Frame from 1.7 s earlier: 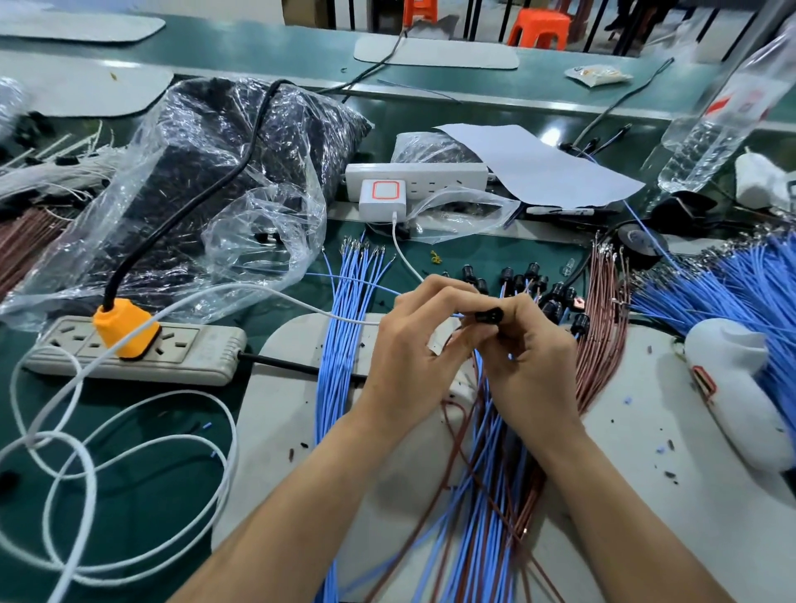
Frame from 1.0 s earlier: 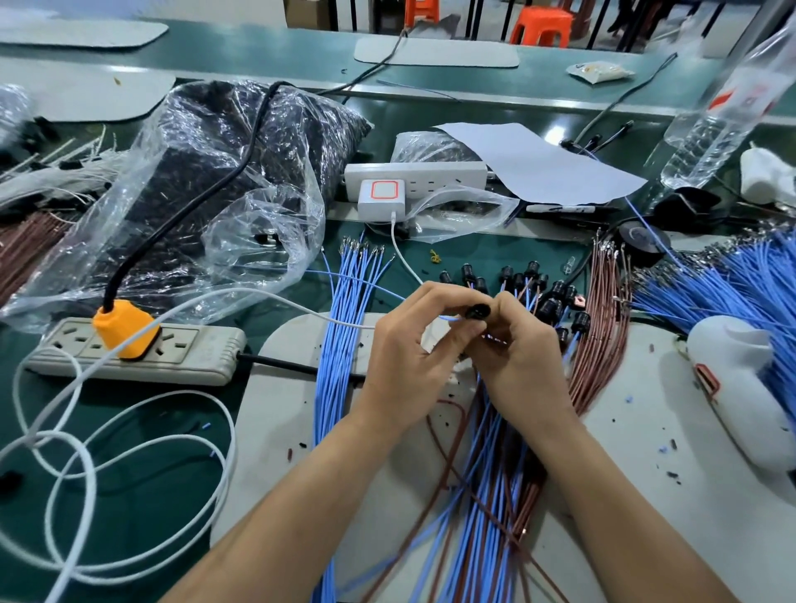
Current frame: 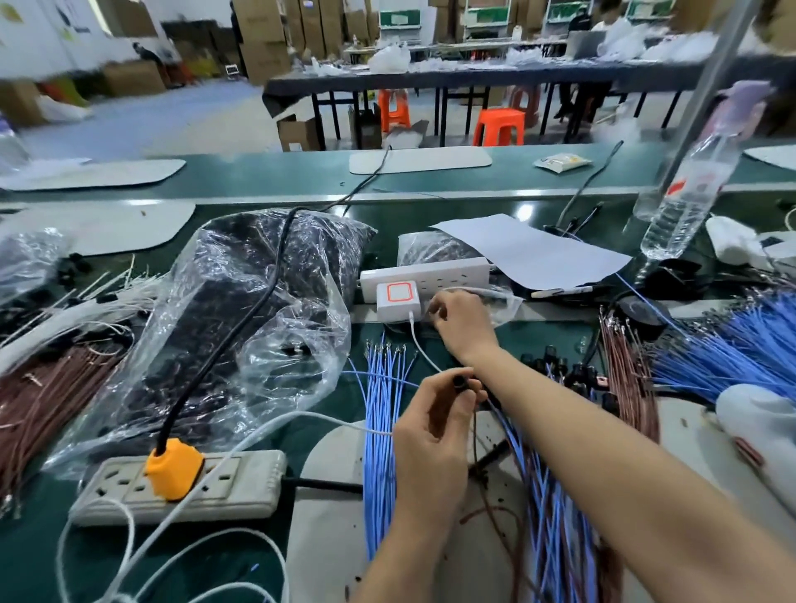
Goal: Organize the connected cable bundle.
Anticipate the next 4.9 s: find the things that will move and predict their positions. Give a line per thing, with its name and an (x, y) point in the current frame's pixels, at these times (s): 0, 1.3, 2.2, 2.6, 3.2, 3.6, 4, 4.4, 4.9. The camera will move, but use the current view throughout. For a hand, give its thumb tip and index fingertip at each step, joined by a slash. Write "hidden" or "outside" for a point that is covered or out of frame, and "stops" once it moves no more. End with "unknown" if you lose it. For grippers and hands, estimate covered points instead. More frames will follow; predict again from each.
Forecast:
black socket connector with wires: (460, 383) (519, 421) (523, 423) (532, 432) (532, 439) (526, 431) (509, 412) (515, 413) (527, 414)
small clear bulb: hidden (541, 423) (542, 425) hidden hidden hidden (556, 396) (544, 425) (549, 415)
left hand: (469, 389)/(476, 374) (520, 433)/(530, 409) (528, 432)/(537, 398) (538, 441)/(536, 428) (539, 446)/(538, 436) (535, 441)/(530, 419) (506, 417)/(527, 396) (509, 421)/(526, 400) (525, 424)/(536, 387)
right hand: (440, 314)/(433, 309) (542, 429)/(543, 426) (547, 427)/(537, 421) (537, 424)/(530, 424) (539, 435)/(536, 435) (538, 429)/(536, 424) (561, 404)/(563, 391) (547, 426)/(553, 421) (543, 415)/(546, 409)

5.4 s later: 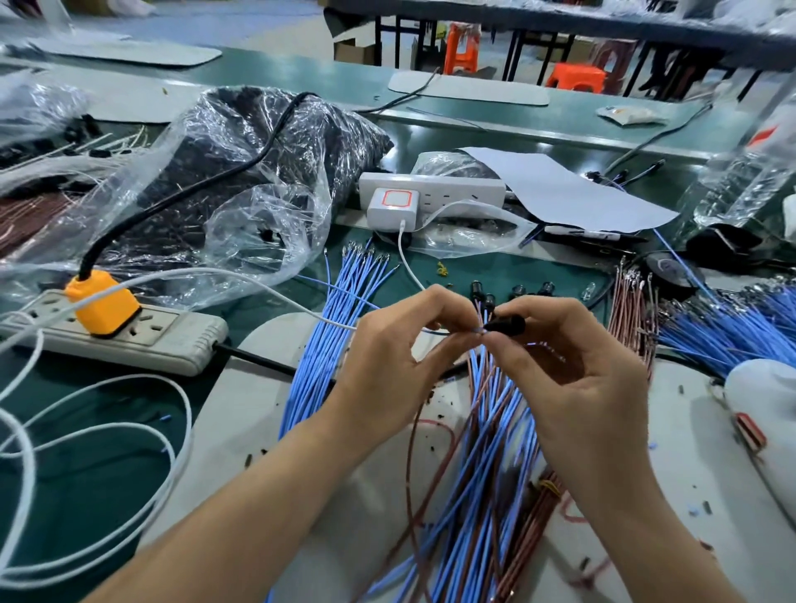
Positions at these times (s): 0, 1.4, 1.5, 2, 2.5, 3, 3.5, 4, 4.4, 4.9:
black socket connector with wires: (504, 326) (492, 334) (489, 336) (486, 326) (490, 330) (492, 333) (494, 341) (490, 343) (487, 335) (481, 335)
small clear bulb: hidden hidden hidden hidden hidden hidden hidden hidden (528, 330) (505, 334)
left hand: (479, 331)/(473, 319) (454, 340)/(485, 314) (449, 341)/(489, 293) (493, 337)/(502, 318) (494, 335)/(502, 307) (496, 344)/(509, 310) (498, 349)/(515, 316) (489, 348)/(506, 323) (481, 344)/(505, 317) (480, 341)/(496, 319)
right hand: (479, 336)/(495, 312) (476, 342)/(487, 315) (467, 344)/(484, 316) (465, 345)/(477, 328) (480, 345)/(481, 333) (482, 347)/(480, 326) (482, 353)/(474, 332) (469, 358)/(474, 346) (526, 324)/(533, 319) (497, 332)/(510, 334)

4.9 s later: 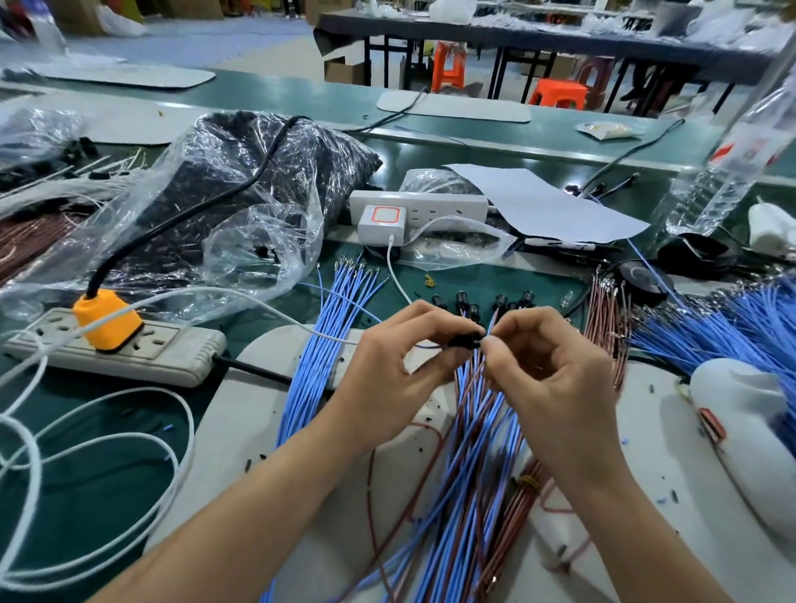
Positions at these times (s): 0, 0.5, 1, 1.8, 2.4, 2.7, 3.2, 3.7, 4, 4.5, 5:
black socket connector with wires: (464, 341) (474, 358) (480, 361) (476, 358) (470, 349) (467, 352) (467, 356) (463, 340) (461, 336) (465, 358) (472, 364)
small clear bulb: (484, 339) (490, 348) (497, 357) (495, 352) (491, 352) (489, 351) (485, 350) (495, 327) (483, 331) (488, 347) (493, 361)
left hand: (463, 347)/(477, 326) (480, 363)/(486, 346) (489, 376)/(488, 357) (487, 368)/(483, 352) (471, 355)/(474, 346) (469, 357)/(470, 350) (476, 368)/(480, 343) (461, 346)/(475, 328) (456, 338)/(480, 318) (471, 363)/(479, 342) (479, 372)/(476, 350)
right hand: (477, 338)/(488, 339) (483, 343)/(493, 355) (493, 340)/(509, 362) (496, 330)/(501, 361) (488, 336)/(479, 348) (478, 353)/(477, 353) (490, 343)/(485, 347) (503, 328)/(507, 322) (495, 337)/(486, 330) (484, 352)/(489, 364) (490, 353)/(487, 369)

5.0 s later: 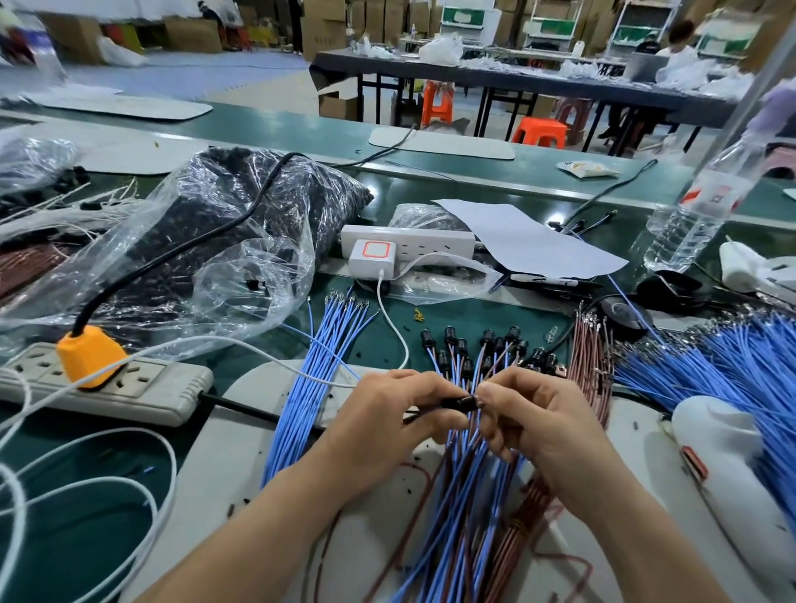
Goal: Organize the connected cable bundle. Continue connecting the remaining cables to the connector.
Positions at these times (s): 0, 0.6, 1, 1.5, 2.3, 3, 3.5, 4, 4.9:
black socket connector with wires: (460, 404) (461, 403) (456, 389) (456, 395) (467, 410) (473, 415) (475, 417) (484, 429) (483, 435)
small clear bulb: (480, 402) hidden hidden hidden hidden (502, 417) hidden hidden hidden
left hand: (467, 412)/(464, 389) (467, 419)/(473, 400) (459, 396)/(463, 380) (456, 390)/(462, 385) (473, 415)/(476, 404) (475, 419)/(481, 404) (472, 423)/(476, 403) (483, 423)/(486, 418) (479, 433)/(485, 425)
right hand: (477, 394)/(475, 409) (480, 396)/(478, 407) (475, 389)/(467, 385) (468, 408)/(470, 405) (474, 413)/(479, 411) (509, 426)/(511, 410) (491, 433)/(491, 415) (502, 440)/(493, 430) (502, 443)/(491, 444)

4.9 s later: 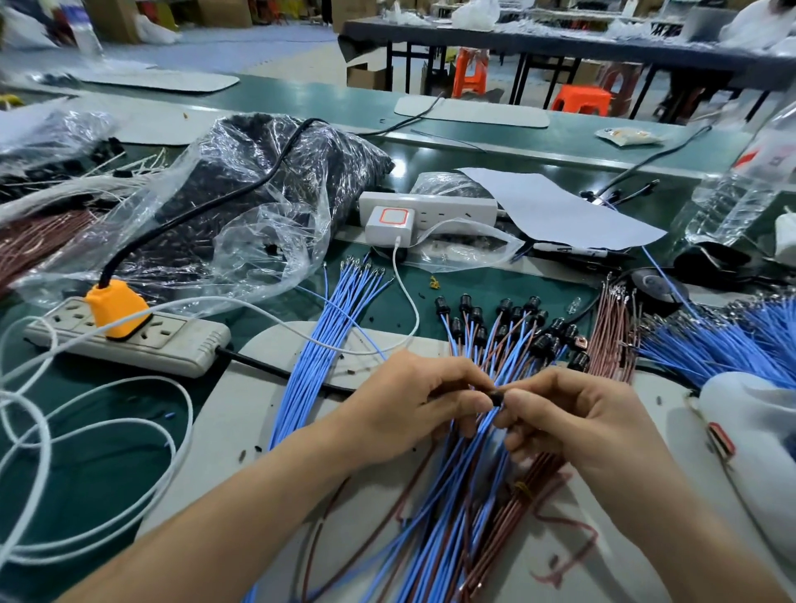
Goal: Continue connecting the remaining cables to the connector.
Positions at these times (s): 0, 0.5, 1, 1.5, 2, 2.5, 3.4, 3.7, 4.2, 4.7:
black socket connector with wires: (491, 398) (481, 377) (479, 369) (486, 387) (477, 354) (484, 367) (488, 388) (487, 392) (488, 380) (490, 386)
small clear bulb: hidden (528, 365) (508, 375) (511, 388) (537, 356) (514, 366) (507, 386) (505, 390) (517, 376) (512, 383)
left hand: (487, 397)/(494, 390) (482, 383)/(493, 361) (471, 372)/(489, 354) (486, 396)/(497, 373) (469, 361)/(495, 348) (478, 375)/(497, 353) (495, 392)/(500, 379) (493, 402)/(499, 379) (495, 398)/(501, 372) (496, 392)/(504, 379)
right hand: (508, 405)/(498, 406) (544, 373)/(527, 357) (522, 393)/(503, 380) (504, 399)/(496, 383) (551, 371)/(552, 350) (523, 381)/(524, 357) (497, 399)/(505, 391) (510, 394)/(508, 395) (533, 378)/(524, 382) (506, 395)/(513, 388)

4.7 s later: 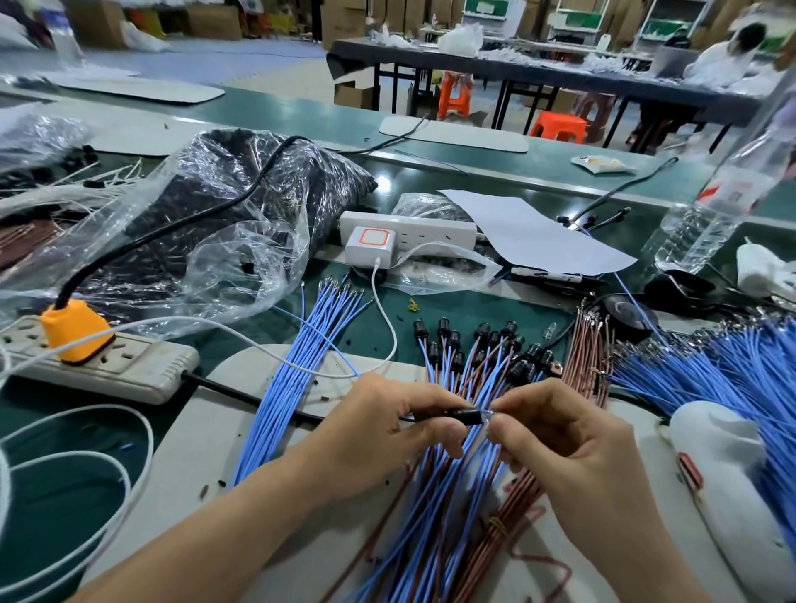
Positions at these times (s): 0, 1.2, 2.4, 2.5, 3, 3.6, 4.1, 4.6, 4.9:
black socket connector with wires: (465, 416) (461, 418) (458, 409) (453, 398) (454, 410) (457, 428) (464, 430) (455, 435) (457, 438)
small clear bulb: (486, 415) hidden (498, 408) (508, 399) (490, 413) (477, 428) (483, 434) hidden hidden
left hand: (470, 423)/(479, 408) (474, 430)/(477, 408) (462, 413)/(474, 397) (455, 408)/(468, 387) (459, 416)/(466, 394) (470, 436)/(468, 413) (471, 437)/(473, 416) (465, 431)/(470, 422) (462, 437)/(468, 425)
right hand: (480, 427)/(487, 421) (476, 435)/(480, 423) (521, 433)/(515, 417) (539, 422)/(518, 399) (505, 437)/(492, 405) (469, 429)/(479, 432) (483, 431)/(483, 443) (469, 441)/(474, 438) (469, 443)/(472, 452)

